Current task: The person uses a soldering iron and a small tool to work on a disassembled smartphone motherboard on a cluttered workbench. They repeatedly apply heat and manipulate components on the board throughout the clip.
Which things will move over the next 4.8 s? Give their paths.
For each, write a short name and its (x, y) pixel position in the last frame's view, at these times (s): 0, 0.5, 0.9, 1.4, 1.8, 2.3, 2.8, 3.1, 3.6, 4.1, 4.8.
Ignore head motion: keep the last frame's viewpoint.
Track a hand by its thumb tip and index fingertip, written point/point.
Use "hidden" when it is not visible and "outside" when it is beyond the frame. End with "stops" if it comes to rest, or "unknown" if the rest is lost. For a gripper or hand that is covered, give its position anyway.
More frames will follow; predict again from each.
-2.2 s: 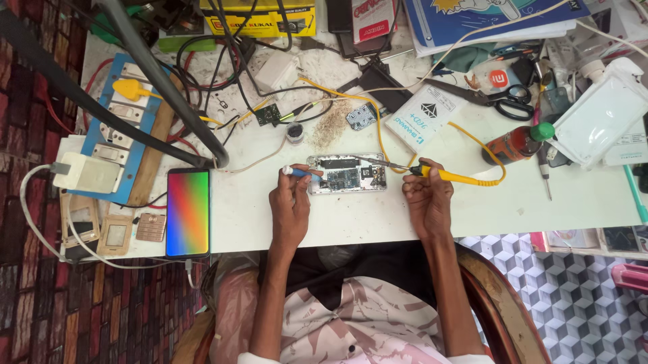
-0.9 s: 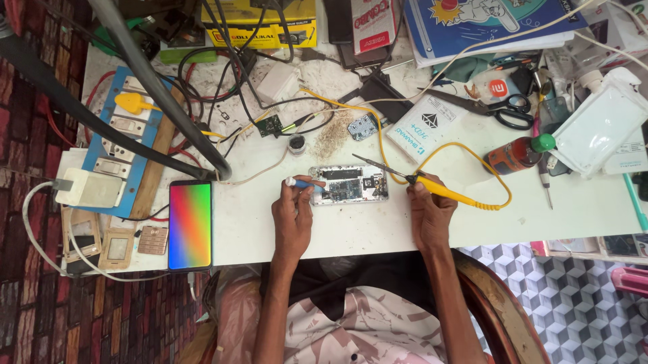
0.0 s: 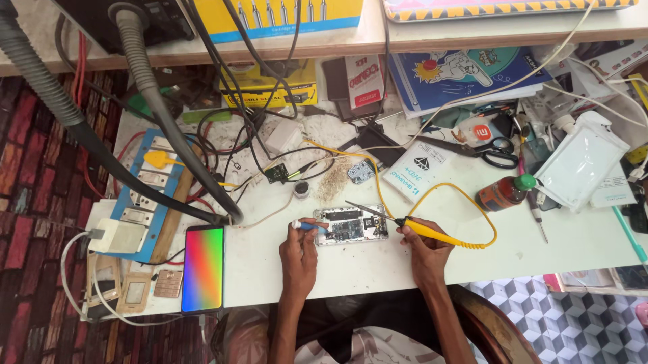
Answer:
yellow soldering iron: (415, 226) (427, 233) (431, 238) (432, 235) (431, 234) (431, 240) (409, 229) (391, 202) (415, 219) (437, 241) (436, 227)
left hand: (313, 229)/(315, 225) (313, 228)/(316, 224) (313, 227)/(315, 223) (313, 226)/(316, 224) (314, 227)/(318, 225) (315, 226)/(318, 225) (319, 224)/(322, 220) (319, 223)/(322, 219) (315, 221)/(321, 216) (317, 222)/(322, 218) (320, 224)/(327, 218)
right hand: (407, 230)/(410, 220) (418, 231)/(420, 226) (423, 238)/(425, 233) (422, 235)/(424, 231) (420, 233)/(423, 231) (419, 237)/(424, 237) (388, 227)/(396, 228) (368, 207)/(381, 211) (392, 206)/(409, 204) (427, 228)/(458, 223) (429, 215)/(451, 210)

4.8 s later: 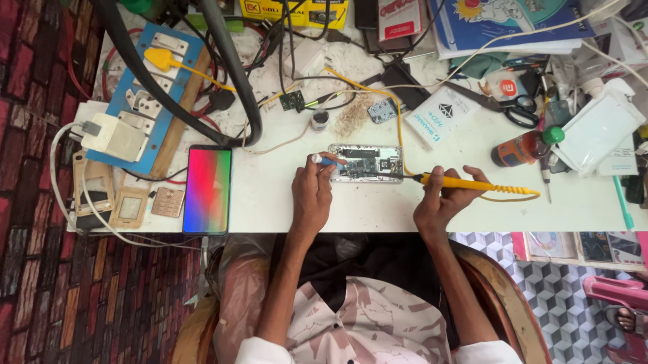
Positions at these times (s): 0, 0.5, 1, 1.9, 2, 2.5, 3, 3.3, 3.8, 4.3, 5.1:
yellow soldering iron: (443, 181) (446, 180) (444, 166) (416, 154) (415, 153) (423, 178) (419, 189) (419, 189) (422, 181) (424, 174) (429, 181)
small blue screwdriver: (328, 162) (329, 162) (327, 161) (319, 167) (317, 166) (315, 166) (320, 165) (318, 163) (317, 169) (316, 169) (311, 167)
left hand: (328, 165)/(335, 160) (329, 163)/(337, 161) (328, 162)/(335, 160) (318, 169)/(324, 155) (317, 169)/(325, 157) (315, 169)/(322, 160) (315, 170)/(326, 163) (317, 166)/(324, 164) (317, 167)/(323, 168) (314, 166)/(324, 165) (313, 168)/(318, 163)
right hand: (439, 168)/(462, 165) (444, 167)/(465, 164) (429, 152)/(448, 158) (402, 137)/(414, 159) (397, 142)/(403, 145) (419, 157)/(425, 180) (410, 168)/(414, 190) (411, 167)/(413, 192) (419, 162)/(420, 181) (420, 156)/(422, 174) (428, 163)/(426, 178)

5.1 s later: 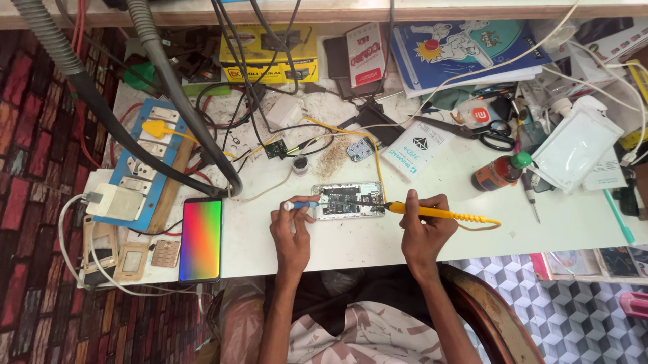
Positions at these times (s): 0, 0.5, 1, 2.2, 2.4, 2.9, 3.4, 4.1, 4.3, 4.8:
yellow soldering iron: (415, 210) (411, 214) (417, 215) (424, 222) (422, 220) (422, 218) (418, 216) (421, 217) (421, 218) (424, 223)
right hand: (412, 193)/(413, 207) (409, 196)/(411, 211) (423, 200)/(421, 214) (441, 211)/(421, 217) (440, 209)/(421, 216) (440, 207)/(420, 213) (435, 204)/(415, 213) (437, 206)/(418, 213) stops

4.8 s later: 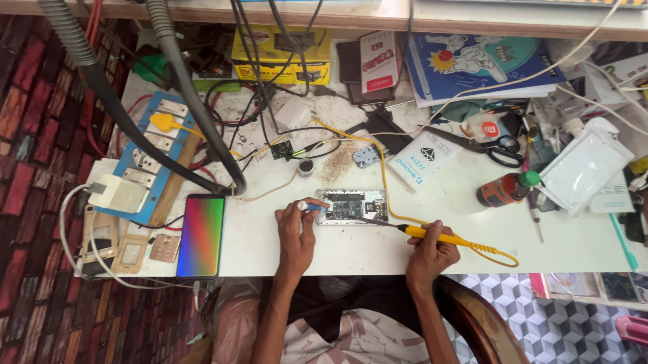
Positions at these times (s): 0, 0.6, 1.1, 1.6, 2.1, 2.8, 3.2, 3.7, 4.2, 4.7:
yellow soldering iron: (425, 235) (408, 217) (396, 220) (399, 234) (396, 241) (429, 240) (438, 230) (427, 227) (426, 224) (429, 221)
small blue screwdriver: (313, 207) (308, 208) (306, 209) (303, 209) (299, 210) (305, 208) (305, 207) (301, 208) (301, 206) (307, 205)
left hand: (313, 209)/(322, 205) (309, 211)/(315, 207) (305, 210)/(312, 209) (302, 211)/(309, 206) (298, 211)/(305, 207) (304, 210)/(310, 209) (305, 207)/(311, 207) (301, 209)/(306, 205) (301, 208)/(306, 204) (305, 208)/(311, 205)
right hand: (438, 222)/(422, 228) (390, 205)/(393, 213) (369, 209)/(375, 215) (372, 222)/(380, 224) (367, 230)/(370, 226) (432, 231)/(428, 230) (458, 226)/(442, 219) (441, 221)/(426, 221) (442, 220)/(425, 218) (443, 216)/(430, 212)

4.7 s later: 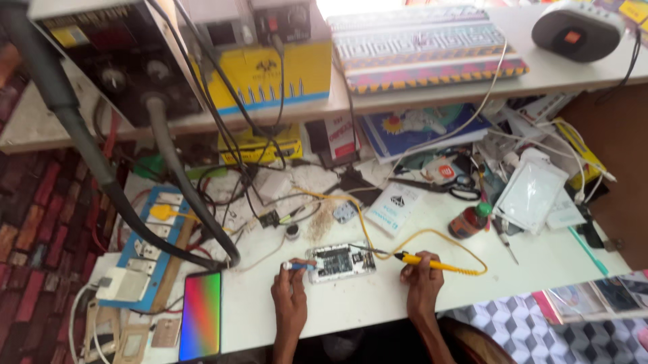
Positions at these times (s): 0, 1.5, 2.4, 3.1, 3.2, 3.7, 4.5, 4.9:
left hand: (299, 269)/(304, 265) (300, 268)/(304, 263) (300, 269)/(303, 264) (298, 269)/(303, 264) (299, 270)/(304, 267) (299, 271)/(303, 264) (301, 251)/(303, 246) (297, 263)/(298, 255)
right hand: (428, 253)/(416, 252) (429, 254)/(413, 256) (438, 255)/(423, 259) (428, 256)/(414, 260) (427, 256)/(414, 262) (427, 258)/(412, 262) (438, 243)/(420, 246) (419, 252)/(404, 249)

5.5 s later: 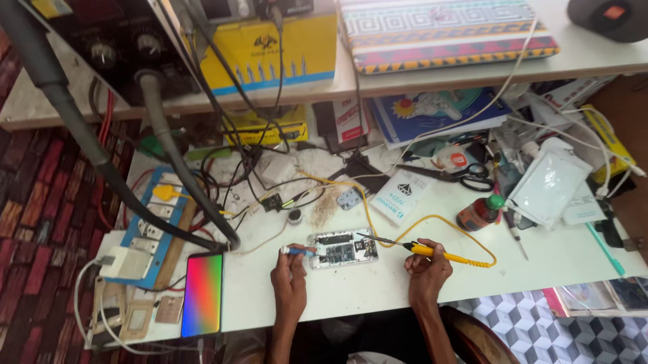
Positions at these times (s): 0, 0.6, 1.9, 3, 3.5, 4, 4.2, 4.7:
yellow soldering iron: (425, 251) (428, 265) (433, 261) (432, 259) stops
right hand: (440, 246)/(420, 246) (444, 251)/(426, 263) (449, 250)/(428, 257) (447, 245)/(427, 257) (447, 245)/(427, 258) (441, 243)/(423, 256) stops

